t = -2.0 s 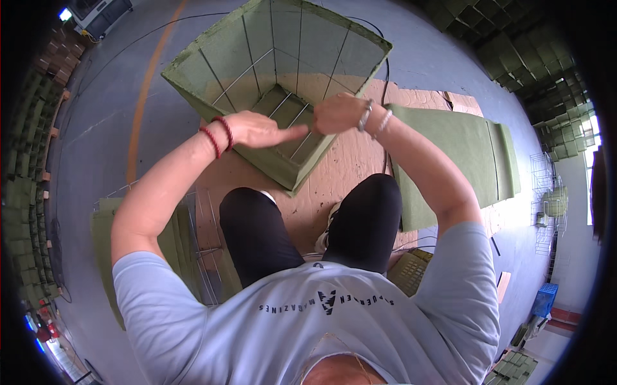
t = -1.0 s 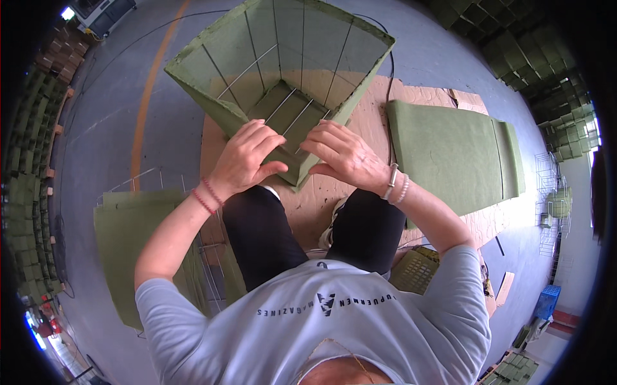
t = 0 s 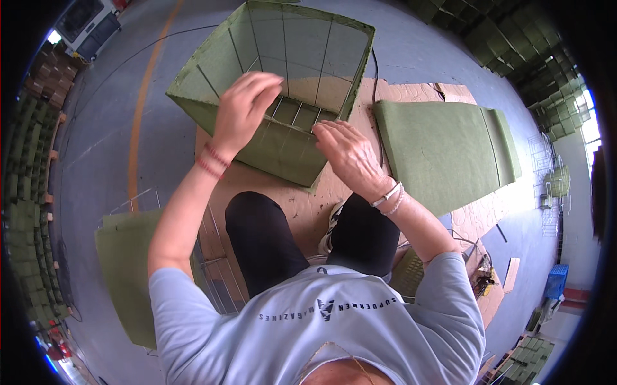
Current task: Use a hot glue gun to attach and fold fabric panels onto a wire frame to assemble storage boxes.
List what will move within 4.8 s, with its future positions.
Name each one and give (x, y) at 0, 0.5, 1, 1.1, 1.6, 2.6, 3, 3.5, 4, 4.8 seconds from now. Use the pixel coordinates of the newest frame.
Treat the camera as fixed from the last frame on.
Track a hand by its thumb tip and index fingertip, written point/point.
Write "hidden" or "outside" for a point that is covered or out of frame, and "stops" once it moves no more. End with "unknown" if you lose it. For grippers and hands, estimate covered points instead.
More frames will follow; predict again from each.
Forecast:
green fabric-covered wire box: (278, 94) (282, 84) (279, 83) (277, 85) (264, 96) (265, 94) (265, 96) (267, 97) (267, 96) (262, 96)
left hand: (285, 97)/(282, 95) (290, 124)/(273, 131) (282, 114)/(273, 126) (286, 113)/(275, 126) (246, 111)/(242, 129) (303, 153)/(281, 153) (303, 152)/(279, 153) (300, 145)/(278, 148) (280, 132)/(261, 140) (270, 129)/(256, 135)
right hand: (318, 143)/(319, 131) (290, 140)/(297, 137) (324, 121)/(330, 118) (340, 123)/(345, 118) (318, 129)/(317, 122) (322, 129)/(319, 122) (320, 128)/(321, 123) (309, 148)/(313, 138) (310, 130)/(317, 117) (292, 159)/(294, 148)

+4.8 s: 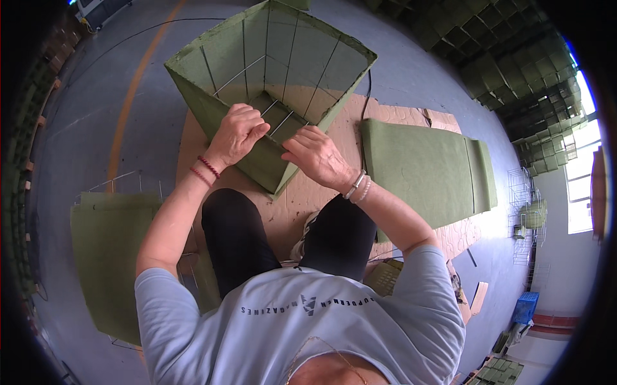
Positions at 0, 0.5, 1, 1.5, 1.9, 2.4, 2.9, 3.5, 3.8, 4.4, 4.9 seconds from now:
green fabric-covered wire box: (268, 94) (288, 88) (282, 90) (283, 87) (283, 87) (292, 89) (292, 90) (299, 86) (302, 86) (322, 87) (304, 87)
left hand: (271, 126)/(254, 130) (356, 144)/(325, 149) (301, 135)/(290, 123) (290, 106)/(280, 110) (265, 104)/(250, 108) (241, 96)/(223, 103) (260, 97)/(235, 108) (274, 107)/(246, 116) (288, 115)/(269, 111) (292, 111)/(281, 114) (291, 112)/(282, 110)
right hand: (286, 159)/(289, 149) (353, 144)/(357, 137) (309, 139)/(315, 137) (289, 128)/(299, 127) (291, 123)/(303, 125) (303, 125)/(315, 127) (295, 121)/(313, 132) (317, 133)/(337, 148) (304, 129)/(319, 131) (294, 126)/(300, 123) (291, 126)/(301, 130)

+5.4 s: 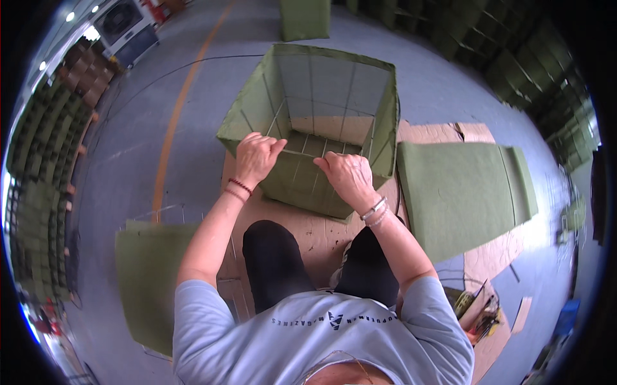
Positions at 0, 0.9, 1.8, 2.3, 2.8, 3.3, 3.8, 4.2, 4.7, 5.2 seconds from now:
green fabric-covered wire box: (313, 128) (347, 131) (353, 101) (339, 98) (320, 140) (331, 151) (329, 145) (315, 126) (305, 112) (342, 132)
orange hot glue gun: (479, 328) (479, 328) (479, 328) (479, 328) (479, 328) (479, 328) (479, 328) (479, 328) (479, 328) (481, 342)
left hand: (282, 139)/(270, 149) (352, 146)/(334, 147) (343, 46)/(327, 50) (307, 36)/(297, 48) (217, 110)/(216, 117) (271, 154)/(260, 136) (292, 158)/(287, 135) (277, 86)/(265, 74) (268, 64)/(259, 54) (293, 88)/(280, 78)
right hand: (316, 163)/(331, 166) (368, 135)/(377, 137) (371, 200)/(362, 207) (389, 168)/(378, 168) (411, 138)/(405, 137) (422, 182)/(424, 178) (410, 210)/(411, 207) (443, 237)/(447, 232) (443, 368)/(438, 366) (472, 348)/(463, 356)

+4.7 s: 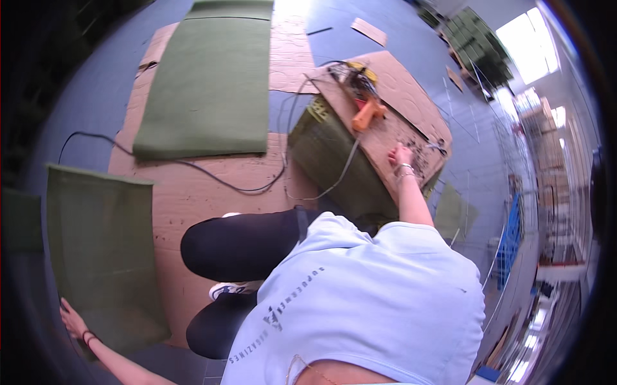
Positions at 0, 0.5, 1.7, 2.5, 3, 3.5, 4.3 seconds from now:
green fabric-covered wire box: (104, 255) (120, 226) (104, 261) (105, 263) (105, 264) (100, 270) (105, 270)
orange hot glue gun: (366, 108) (392, 111) (95, 240) (83, 236) (80, 238) (85, 241) (94, 239)
left hand: (65, 292)/(58, 298) (82, 277)/(75, 285) (70, 274)/(60, 266) (66, 271)/(60, 264) (66, 271)/(60, 264) (69, 275)/(62, 277) (79, 277)/(69, 277)
right hand: (405, 139)/(402, 144) (394, 102)/(400, 114) (110, 255)/(100, 247) (94, 257)/(87, 252) (90, 258)/(84, 254) (92, 246)/(90, 244) (99, 243)/(98, 241)

